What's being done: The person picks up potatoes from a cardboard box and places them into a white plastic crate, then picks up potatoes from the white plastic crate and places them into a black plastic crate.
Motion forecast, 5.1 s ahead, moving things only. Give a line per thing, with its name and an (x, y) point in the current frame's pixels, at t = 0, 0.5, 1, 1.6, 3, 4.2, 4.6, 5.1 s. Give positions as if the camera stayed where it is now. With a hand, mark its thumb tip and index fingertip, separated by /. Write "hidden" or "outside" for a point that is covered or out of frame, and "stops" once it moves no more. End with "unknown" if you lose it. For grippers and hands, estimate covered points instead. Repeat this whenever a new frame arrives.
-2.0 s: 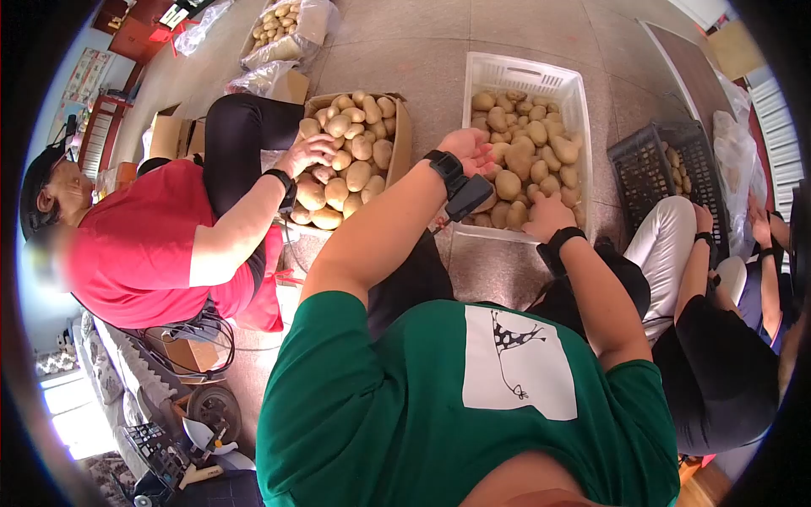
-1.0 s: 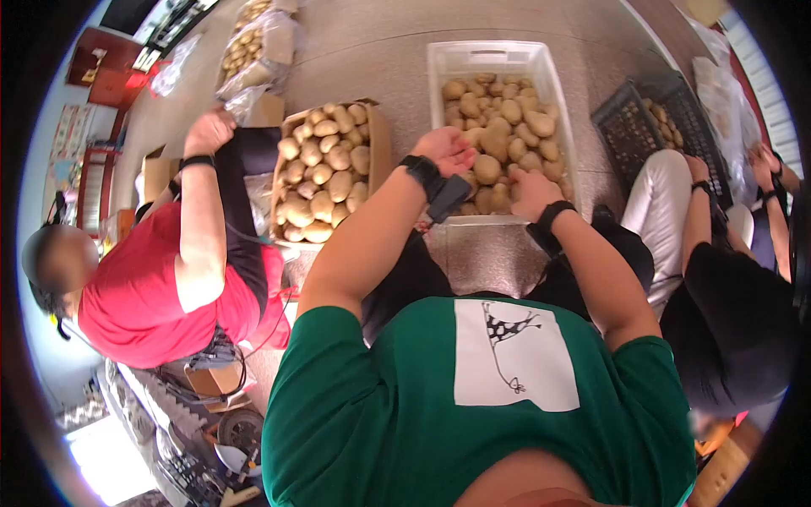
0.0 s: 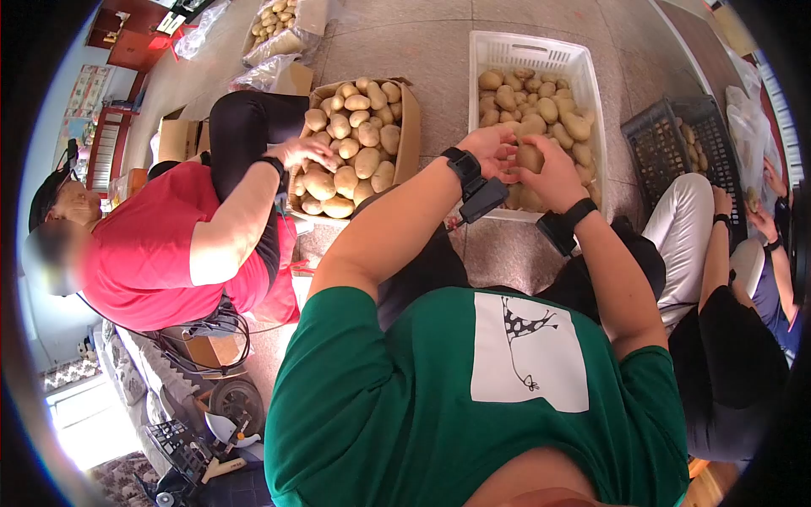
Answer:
oval tan potato: (528, 157) (516, 155) (501, 150) (476, 133) hidden hidden hidden hidden
left hand: (512, 133)/(517, 141) (513, 133)/(521, 140) (504, 133)/(509, 139) (478, 117)/(481, 127) (313, 188)/(322, 186) (330, 144)/(336, 142) (412, 87)/(416, 89) (513, 146)/(517, 154)
right hand: (526, 170)/(529, 140) (523, 167)/(524, 144) (521, 170)/(519, 155) (519, 176)/(517, 159) (519, 185)/(518, 170) (535, 178)/(536, 161) (552, 179)/(562, 159) (544, 191)/(560, 164)

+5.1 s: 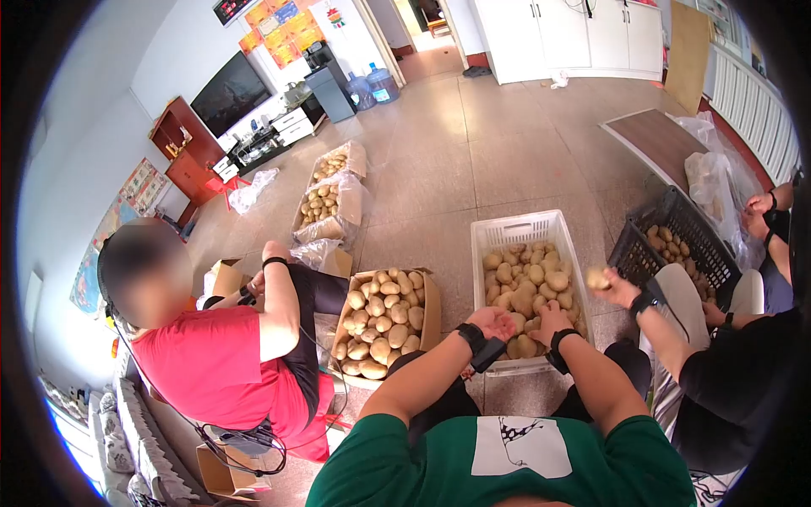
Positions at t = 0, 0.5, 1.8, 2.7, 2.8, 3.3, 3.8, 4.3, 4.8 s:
oval tan potato: hidden hidden (507, 321) (411, 284) (390, 293) hidden hidden hidden hidden
left hand: (504, 308)/(508, 313) (508, 312)/(510, 315) (514, 304)/(520, 309) (402, 271)/(418, 278) (385, 280)/(399, 287) (356, 336)/(364, 340) (352, 344)/(354, 343) (351, 319)/(356, 318) (427, 267)/(431, 265)
right hand: (532, 335)/(542, 312) (530, 333)/(538, 309) (514, 311)/(513, 302) (513, 316)/(512, 307) (513, 317)/(513, 309) (510, 321)/(509, 312) (508, 321)/(509, 313) (512, 322)/(513, 315) (527, 319)/(527, 312)

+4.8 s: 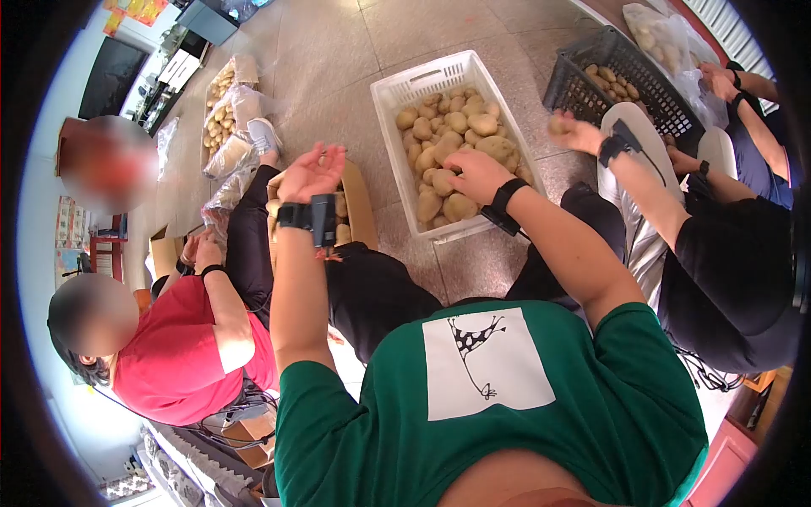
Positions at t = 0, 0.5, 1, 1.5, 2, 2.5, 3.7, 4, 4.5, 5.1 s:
oval tan potato: hidden hidden hidden hidden (459, 155) (437, 177) (317, 166) (290, 209) (292, 255) (309, 275)
left hand: (316, 150)/(322, 145) (403, 165)/(409, 166) (412, 165)/(414, 161) (416, 158)/(419, 153) (423, 164)/(429, 163) (428, 159)/(439, 162) (303, 149)/(322, 154) (276, 195)/(294, 194) (280, 243)/(298, 246) (299, 265)/(313, 265)
right hand: (453, 178)/(451, 169) (473, 153)/(475, 143) (482, 169)/(481, 140) (482, 164)/(482, 139) (457, 165)/(464, 142) (433, 169)/(434, 157) (433, 169)/(434, 164) (435, 173)/(436, 166) stops

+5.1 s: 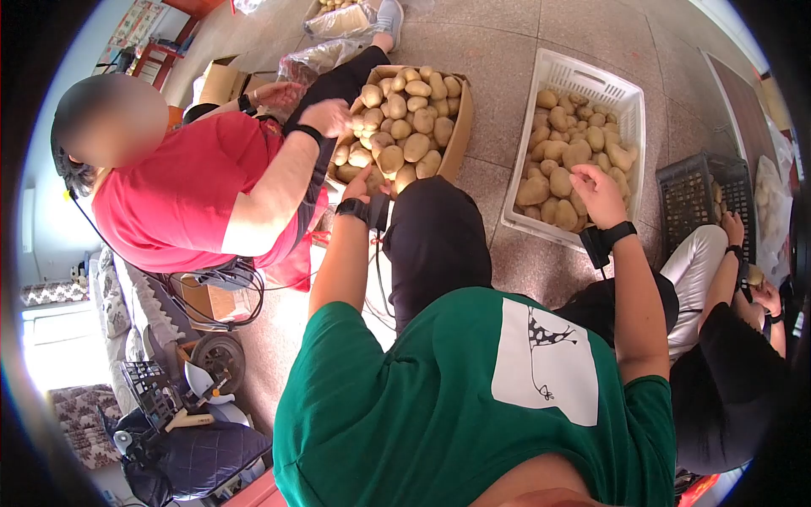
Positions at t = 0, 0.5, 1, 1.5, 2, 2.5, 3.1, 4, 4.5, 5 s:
oval tan potato: hidden hidden hidden hidden hidden hidden hidden hidden (561, 204) (486, 175)
left hand: (371, 165)/(384, 172) (357, 159)/(370, 163) (376, 171)/(379, 169) (370, 148)/(385, 149) (429, 113)/(437, 110) (561, 172)/(563, 176) (543, 177)/(548, 185) (556, 190)/(560, 199) (557, 180)/(565, 187) (480, 153)/(487, 166)
right hand: (575, 180)/(576, 173) (576, 183)/(578, 178) (582, 190)/(585, 184) (604, 207)/(607, 201) (638, 224)/(641, 212) (642, 220)/(650, 205) (607, 213)/(625, 193) (598, 198)/(608, 182) (579, 203)/(582, 190) (592, 202)/(593, 193)

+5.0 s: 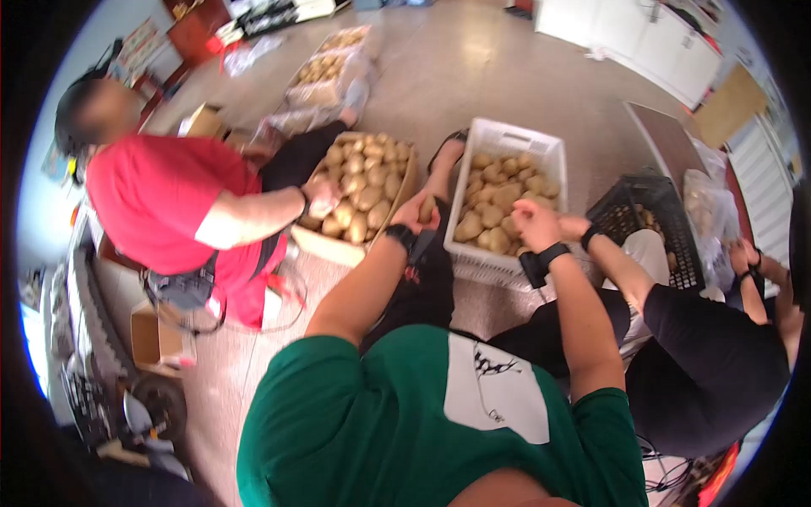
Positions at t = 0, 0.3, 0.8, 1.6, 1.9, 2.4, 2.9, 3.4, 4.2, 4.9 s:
oval tan potato: (427, 208) (378, 213) hidden hidden hidden hidden hidden hidden hidden hidden
oval tan potato: hidden hidden hidden hidden hidden hidden hidden hidden (454, 208) (358, 217)
left hand: (422, 189)/(428, 201) (386, 206)/(390, 212) (349, 211)/(355, 211) (353, 191)/(359, 188) (410, 187)/(418, 190) (477, 212)/(478, 216) (468, 219)/(470, 222) (481, 219)/(485, 223) (445, 190)/(456, 200) (345, 212)/(352, 213)
right hand: (516, 214)/(517, 208) (515, 215)/(517, 209) (512, 218)/(514, 211) (513, 219)/(515, 215) (519, 221)/(522, 216) (530, 229)/(538, 218) (511, 226)/(510, 219) (507, 223)/(515, 216) (506, 212)/(508, 206) (502, 216)/(505, 210)

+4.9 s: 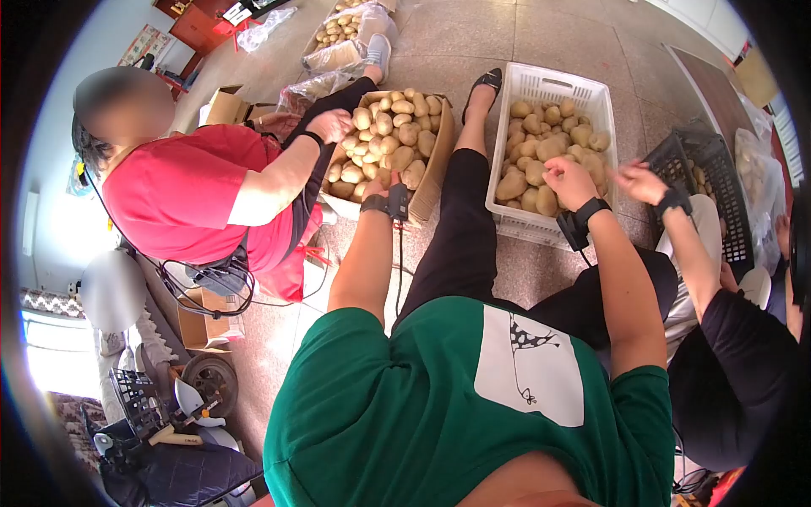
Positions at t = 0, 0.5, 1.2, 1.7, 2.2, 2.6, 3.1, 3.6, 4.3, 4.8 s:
oval tan potato: hidden hidden hidden hidden (569, 163) (529, 177) (434, 167) (387, 173) hidden hidden
left hand: (377, 175)/(385, 175) (375, 170)/(381, 167) (512, 154)/(515, 157) (533, 171)/(540, 178) (540, 169)/(550, 180) (525, 150)/(536, 156) (426, 149)/(436, 156) (377, 162)/(386, 162) (394, 152)/(403, 150) (505, 156)/(510, 158)
right hand: (546, 176)/(549, 168) (547, 177)/(550, 170) (578, 179)/(580, 177) (568, 195)/(575, 178) (564, 177)/(573, 156) (542, 178)/(546, 168) (543, 176)/(546, 165) (544, 180)/(548, 171) (547, 181)/(550, 176) (563, 176)/(570, 165)

